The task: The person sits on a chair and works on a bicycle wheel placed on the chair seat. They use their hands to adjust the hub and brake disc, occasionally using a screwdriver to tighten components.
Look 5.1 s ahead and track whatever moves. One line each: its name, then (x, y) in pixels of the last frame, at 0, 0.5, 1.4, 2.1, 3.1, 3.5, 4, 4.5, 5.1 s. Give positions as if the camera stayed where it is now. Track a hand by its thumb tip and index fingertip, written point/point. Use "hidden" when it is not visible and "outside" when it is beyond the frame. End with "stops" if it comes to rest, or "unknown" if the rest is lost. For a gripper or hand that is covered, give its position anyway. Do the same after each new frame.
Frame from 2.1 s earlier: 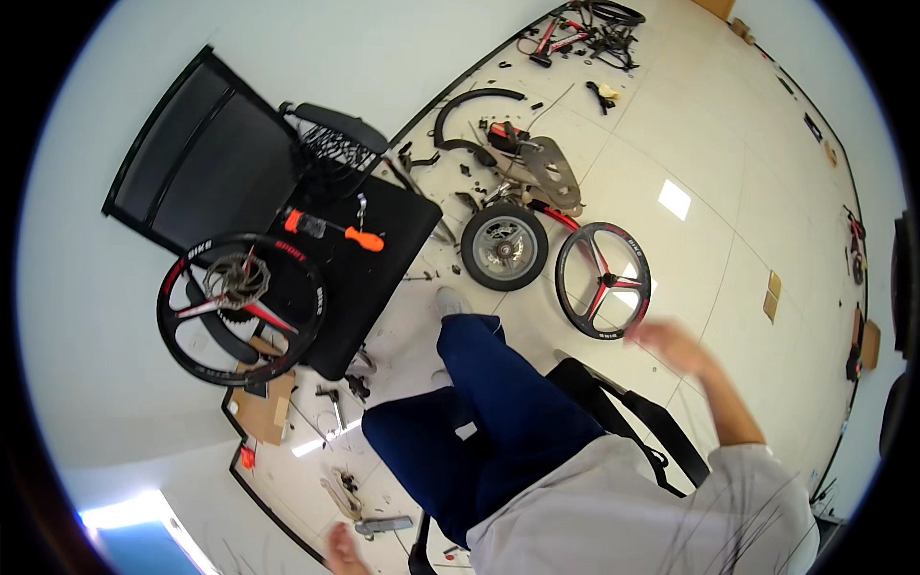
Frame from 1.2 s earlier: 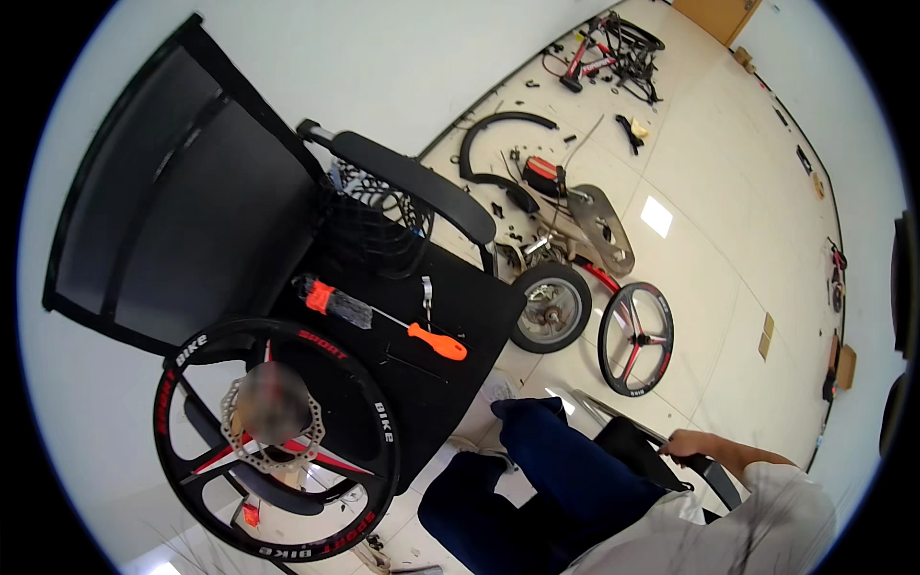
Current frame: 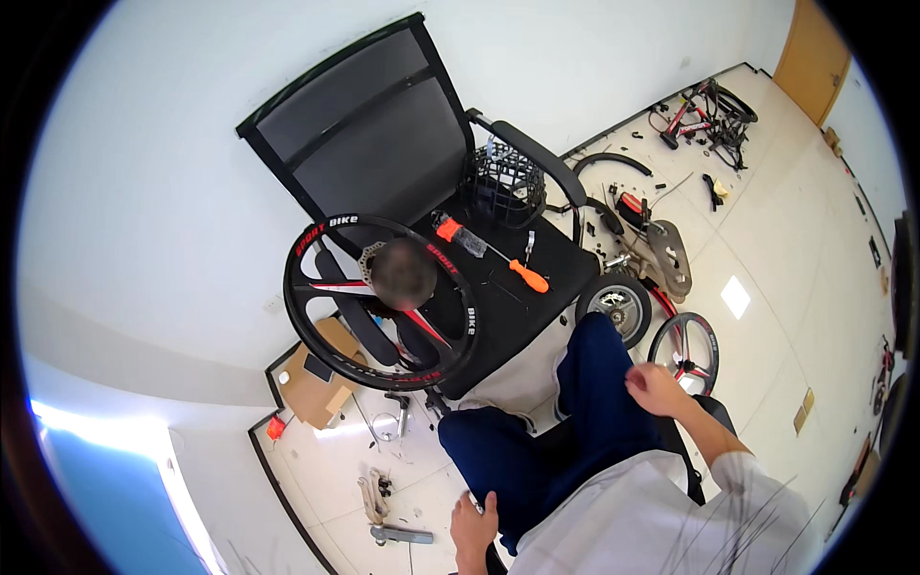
small black hex key: (502, 289) (502, 289) (508, 304) (467, 281) (410, 275) (401, 273) (399, 276) (406, 273) (411, 276)
left hand: (493, 494)/(466, 492) (495, 425)/(479, 416) (470, 406)/(457, 410) (483, 405)/(474, 410) (471, 417)/(466, 417) stops
right hand: (630, 385)/(633, 382) (511, 305)/(513, 299) (524, 320)/(525, 311) (474, 289)/(477, 300) (414, 279)/(420, 288) (406, 277)/(408, 290) (405, 280)/(411, 284) (415, 280)/(418, 275) (417, 278)/(422, 287)

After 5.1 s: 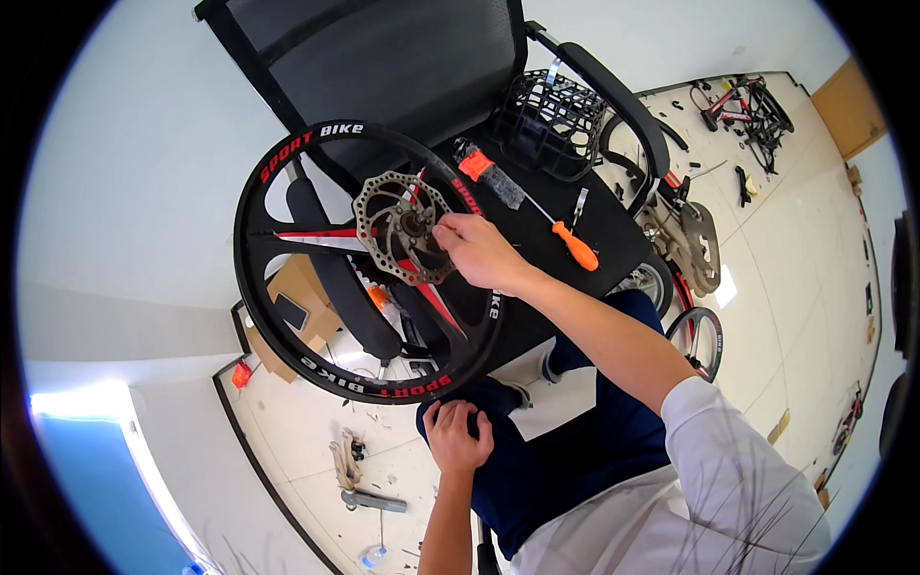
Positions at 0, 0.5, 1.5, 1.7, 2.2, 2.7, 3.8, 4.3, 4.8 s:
small black hex key: (434, 230) (432, 230) (433, 228) (450, 210) (441, 224) (445, 219) (451, 219) (451, 226) (462, 235)
right hand: (438, 230)/(441, 241) (436, 242)/(438, 233) (436, 241)/(445, 238) (449, 211)/(454, 217) (441, 218)/(446, 234) (445, 209)/(442, 230) (448, 209)/(459, 224) (447, 216)/(444, 219) (448, 207)/(450, 222)

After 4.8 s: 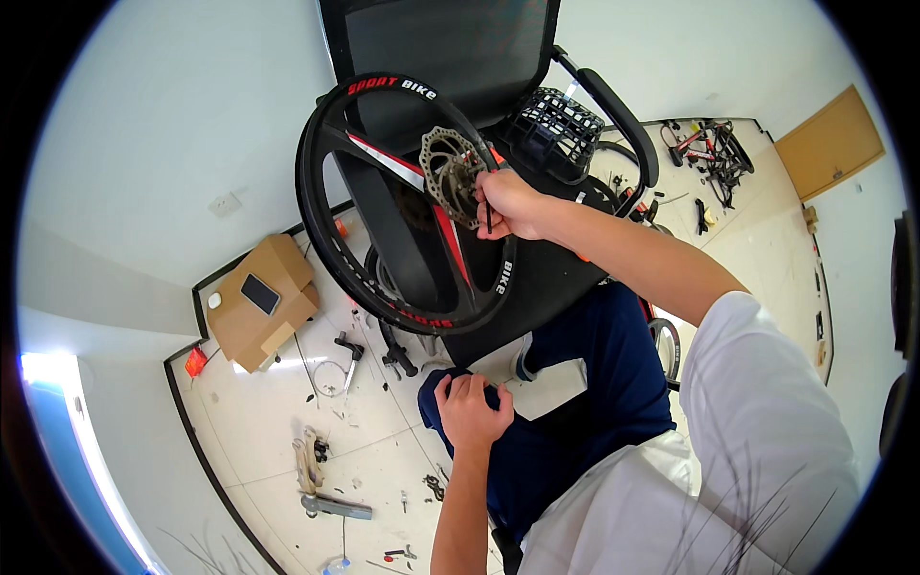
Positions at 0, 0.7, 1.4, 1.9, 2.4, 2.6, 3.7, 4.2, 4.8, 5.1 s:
black three-spoke bicycle wheel with brake disc: (418, 196) (418, 196) (418, 196) (418, 196) (419, 196) (421, 194) (433, 209) stops
small black hex key: (487, 210) (476, 192) (470, 188) (470, 195) (456, 202) (457, 202) (493, 220) (477, 218) (486, 195) (483, 194)
left hand: (500, 385)/(487, 387) (501, 385)/(488, 387) (499, 385)/(488, 387) (494, 389)/(484, 383) (378, 303)/(355, 310) (379, 304)/(351, 312) (486, 386)/(464, 373) (470, 377)/(450, 373) (469, 376)/(452, 378) (470, 379)/(454, 379)
right hand: (477, 184)/(479, 197) (474, 185)/(479, 211) (473, 180)/(475, 203) (474, 196)/(482, 206) (459, 205)/(470, 213) (459, 210)/(471, 214) (497, 220)/(494, 231) (470, 220)/(475, 216) (493, 202)/(492, 211) (491, 200)/(495, 198)

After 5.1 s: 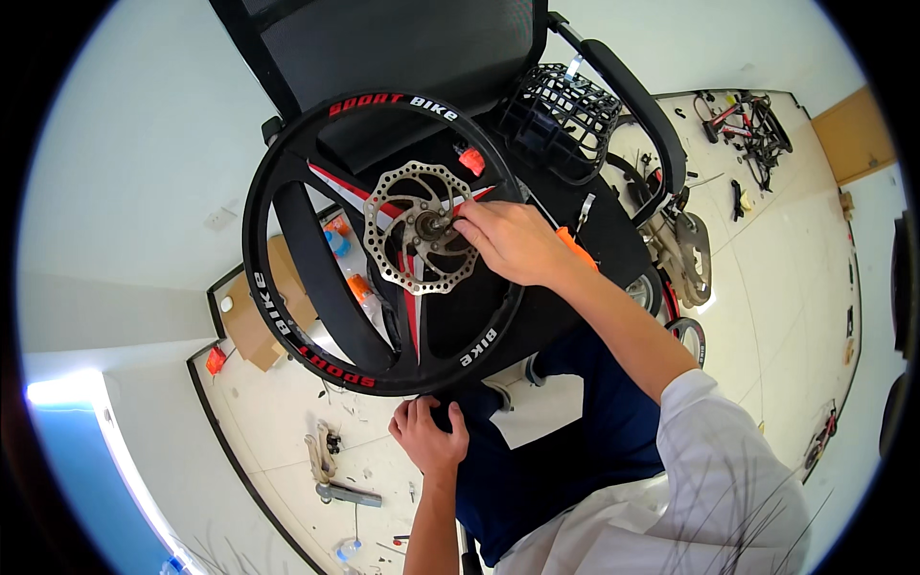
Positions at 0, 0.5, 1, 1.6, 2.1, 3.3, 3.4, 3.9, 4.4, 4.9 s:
small black hex key: (453, 218) (453, 233) (462, 255) (454, 346) (483, 251) (460, 219) (455, 213) (462, 213) (447, 234) (472, 219)
left hand: (454, 407)/(438, 405) (455, 404)/(439, 403) (456, 403)/(441, 408) (459, 401)/(443, 407) (458, 401)/(444, 407) (463, 394)/(448, 403) (465, 387)/(450, 397) (452, 395)/(445, 402) (281, 315)/(273, 310) (278, 316)/(272, 312)
right hand: (461, 227)/(470, 221) (456, 249)/(469, 247) (462, 281)/(485, 273) (459, 349)/(478, 338) (482, 256)/(486, 260) (464, 221)/(471, 227) (458, 215)/(465, 224) (463, 224)/(475, 225) (445, 240)/(465, 241) (479, 235)/(492, 230)

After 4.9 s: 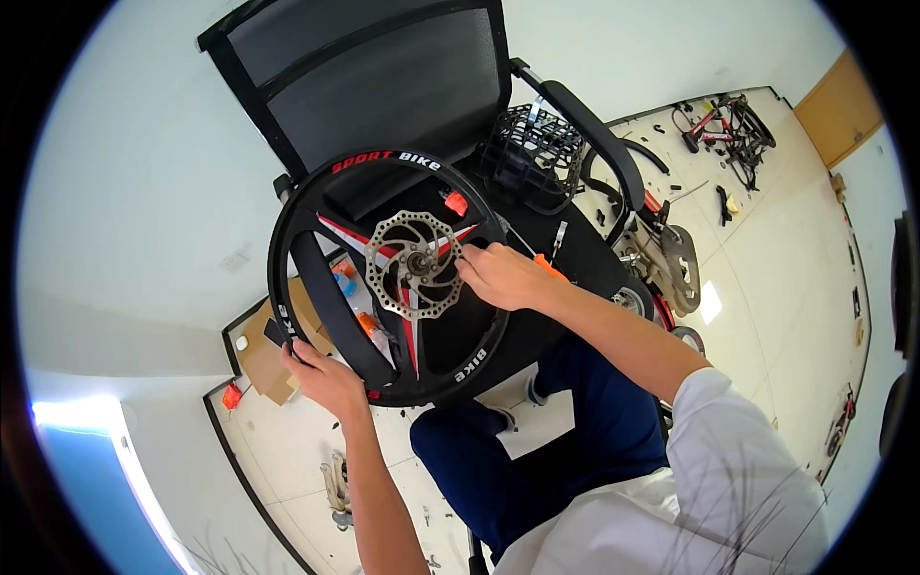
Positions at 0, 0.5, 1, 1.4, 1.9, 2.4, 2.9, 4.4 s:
black three-spoke bicycle wheel with brake disc: (397, 273) (399, 272) (397, 276) (411, 293) (488, 282) (487, 285) (500, 285) (480, 270)
small black hex key: (457, 253) (453, 255) (446, 263) (482, 265) (514, 271) (502, 275) (515, 272) (478, 261)
left hand: (296, 341)/(290, 340) (295, 342)/(291, 341) (292, 344)/(305, 348) (333, 391)/(342, 391) (407, 401)/(378, 402) (400, 402)/(369, 404) (465, 406)/(420, 403) (366, 358)/(371, 379)
right hand: (464, 267)/(476, 261) (454, 259)/(456, 260) (450, 266)/(453, 268) (485, 269)/(486, 279) (519, 274)/(512, 284) (508, 275)/(501, 283) (521, 273)/(514, 282) (481, 272)/(484, 273)

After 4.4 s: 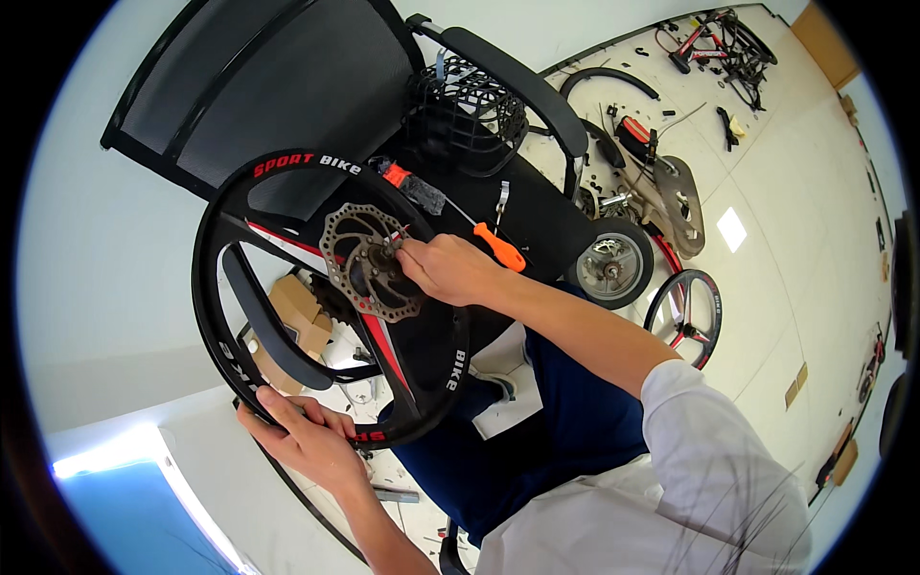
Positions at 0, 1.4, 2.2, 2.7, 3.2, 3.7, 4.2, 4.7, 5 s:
small black hex key: (398, 250) (456, 261) (407, 275) (400, 276) (397, 281) (394, 293) (398, 291) (425, 291) (423, 292)
left hand: (259, 386)/(279, 398) (224, 411)/(223, 398) (219, 198)/(218, 236) (219, 190)/(218, 230) (219, 191)/(218, 230) (217, 204)/(216, 243) (209, 218)/(213, 252) (213, 217)/(218, 253) (220, 217)/(210, 246)
right hand: (400, 262)/(411, 259) (457, 250)/(475, 274) (414, 281)/(420, 288) (407, 283)/(411, 290) (405, 295)/(417, 283) (400, 298)/(419, 281) (404, 300)/(423, 279) (429, 280)/(440, 299) (427, 285)/(435, 302)

